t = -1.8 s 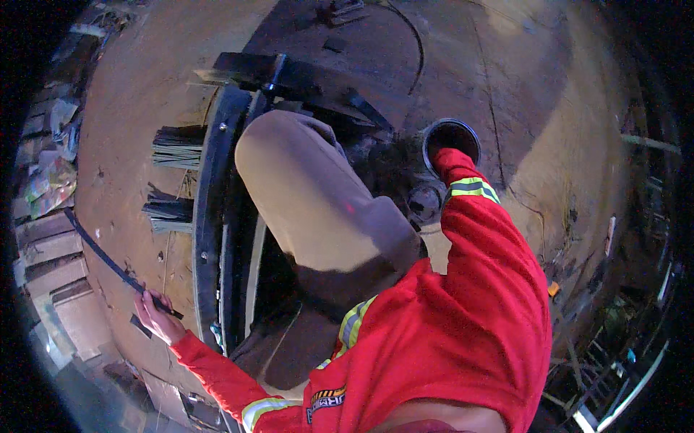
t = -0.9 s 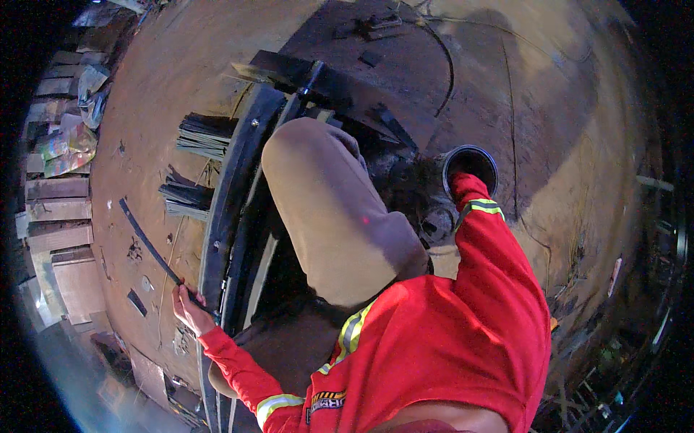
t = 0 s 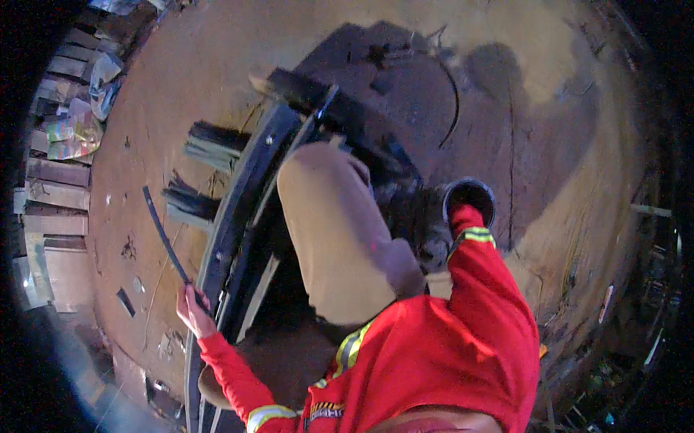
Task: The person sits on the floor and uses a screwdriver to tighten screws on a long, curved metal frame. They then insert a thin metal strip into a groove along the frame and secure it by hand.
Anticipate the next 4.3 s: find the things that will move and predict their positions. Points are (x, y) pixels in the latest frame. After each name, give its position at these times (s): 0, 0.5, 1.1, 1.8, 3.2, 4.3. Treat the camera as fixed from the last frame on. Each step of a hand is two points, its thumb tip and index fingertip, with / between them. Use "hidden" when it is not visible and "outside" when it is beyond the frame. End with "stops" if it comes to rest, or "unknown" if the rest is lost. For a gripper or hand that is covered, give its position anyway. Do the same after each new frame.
thin dark metal strip: (170, 251) (186, 248) (187, 260) (188, 258) (159, 287) (160, 283)
small silver screw: hidden hidden (181, 214) (180, 222) (214, 321) hidden
left hand: (186, 289)/(190, 286) (197, 297)/(201, 295) (200, 303)/(204, 301) (201, 298)/(200, 296) (183, 297)/(181, 294) (185, 294)/(182, 291)
right hand: (449, 213)/(456, 202) (493, 168)/(490, 170) (186, 199)/(183, 208) (183, 203)/(179, 212) (219, 319)/(208, 316) (228, 321)/(215, 324)

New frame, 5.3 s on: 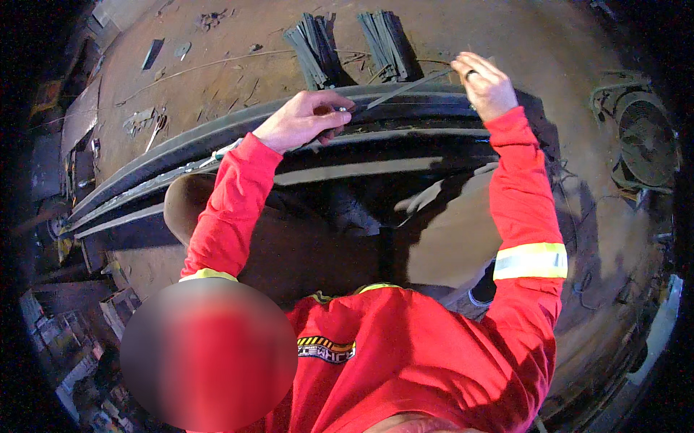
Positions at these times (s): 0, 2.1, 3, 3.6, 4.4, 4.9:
thin dark metal strip: (401, 90) (413, 125) stops
small silver screw: (343, 110) hidden hidden (338, 134) hidden hidden
left hand: (345, 119)/(350, 111) (339, 143)/(341, 134) (351, 146)/(347, 124) (340, 138)/(343, 133) stops
right hand: (467, 75)/(459, 65) (476, 119)/(477, 115) (478, 126)/(474, 121) (486, 122)/(469, 115) (485, 130)/(471, 120) (478, 128)/(475, 122)

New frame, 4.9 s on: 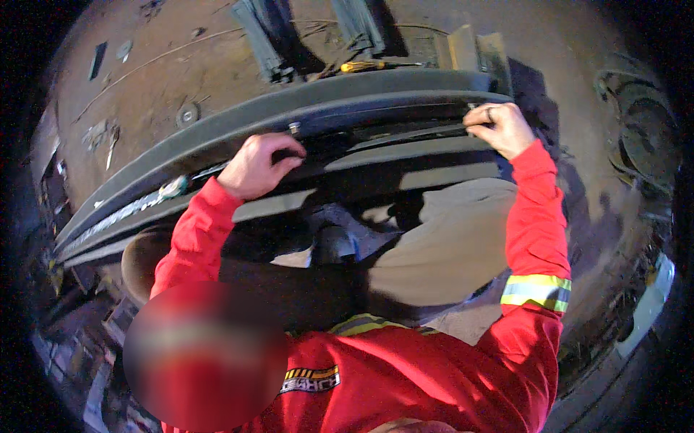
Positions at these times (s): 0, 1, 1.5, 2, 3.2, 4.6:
thin dark metal strip: (390, 137) (386, 135) (381, 131) (384, 134) hidden (204, 17)
left hand: (296, 163)/(298, 154) (305, 153)/(297, 148) (311, 148)/(301, 144) (310, 153)/(307, 147) (260, 115)/(261, 112) (163, 37)/(169, 44)
right hand: (472, 130)/(468, 121) (466, 124)/(463, 118) (472, 117)/(465, 105) (469, 121)/(465, 114) (474, 103)/(466, 91) (486, 54)/(472, 50)

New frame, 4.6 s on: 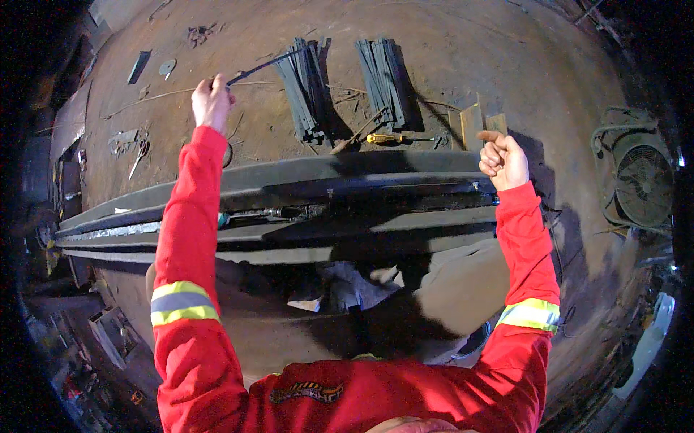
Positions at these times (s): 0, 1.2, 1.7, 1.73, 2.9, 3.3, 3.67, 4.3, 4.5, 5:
thin dark metal strip: (260, 67) (318, 76) (316, 69) (317, 70) (312, 97) stops
thin dark metal strip: hidden hidden (402, 82) (406, 82) (382, 205) (391, 213) (390, 214) (392, 209) (391, 209) (391, 201)
small silver screw: hidden hidden hidden hidden (287, 204) (315, 219) (309, 219) (312, 212) (315, 214) (323, 215)
left hand: (221, 75)/(225, 83) (318, 101)/(309, 100) (311, 80)/(312, 76) (314, 78)/(317, 74) (286, 205)/(292, 197) (311, 215)/(312, 207) (306, 217)/(307, 209) (308, 207)/(308, 199) (314, 210)/(314, 201) (316, 209)/(322, 199)
right hand: (493, 139)/(482, 136) (409, 120)/(413, 115) (420, 113)/(420, 119) (424, 116)/(424, 122) (414, 203)/(416, 199) (416, 207)/(421, 207) (416, 211)/(416, 211) (416, 206)/(420, 206) (416, 205)/(420, 205) (415, 201)/(420, 200)

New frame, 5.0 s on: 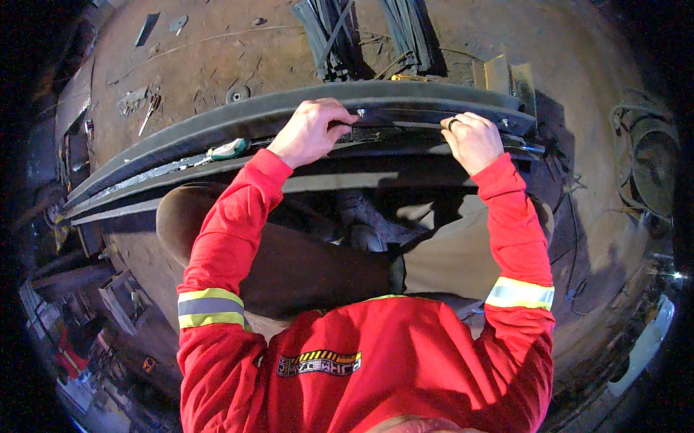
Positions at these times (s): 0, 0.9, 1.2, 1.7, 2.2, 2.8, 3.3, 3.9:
thin dark metal strip: (423, 126) (428, 133) (428, 134) (431, 137) (435, 136) (437, 135) (434, 138) (441, 139)
small silver screw: hidden hidden hidden hidden hidden hidden (510, 144) (525, 137)
left hand: (346, 130)/(353, 120) (355, 144)/(366, 133) (348, 144)/(359, 133) (347, 145)/(357, 137) (349, 148)/(357, 140) (353, 145)/(358, 135) (353, 145)/(357, 140) (349, 164)/(358, 143)
right hand: (446, 130)/(451, 129) (456, 133)/(467, 141) (449, 139)/(455, 142) (442, 143)/(446, 147) (522, 119)/(503, 107) (516, 140)/(521, 135) (508, 139)/(510, 139) (521, 133)/(521, 132)

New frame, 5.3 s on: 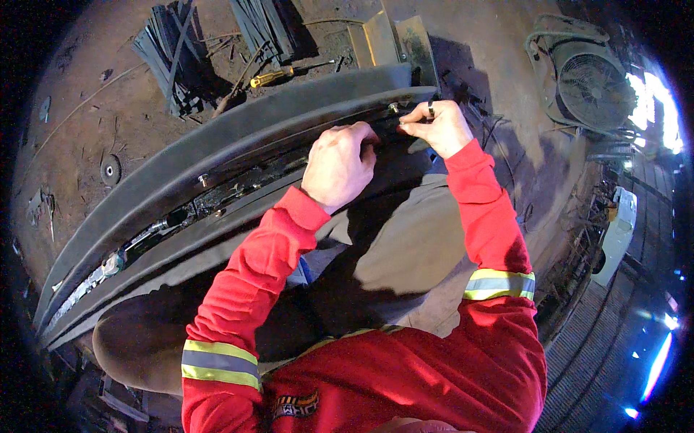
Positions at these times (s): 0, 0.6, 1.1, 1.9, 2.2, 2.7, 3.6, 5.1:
left hand: (366, 148)/(371, 139) (364, 149)/(368, 141) (364, 149)/(369, 141) (375, 166)/(370, 148) (368, 167)/(371, 145) (360, 165)/(369, 144) (222, 225)/(217, 199) (239, 235)/(230, 200)
right hand: (402, 128)/(403, 122) (405, 128)/(402, 121) (403, 127)/(402, 122) (420, 132)/(406, 126) (417, 140)/(403, 126) (419, 145)/(404, 126) (414, 146)/(409, 127) (287, 16)/(289, 17)

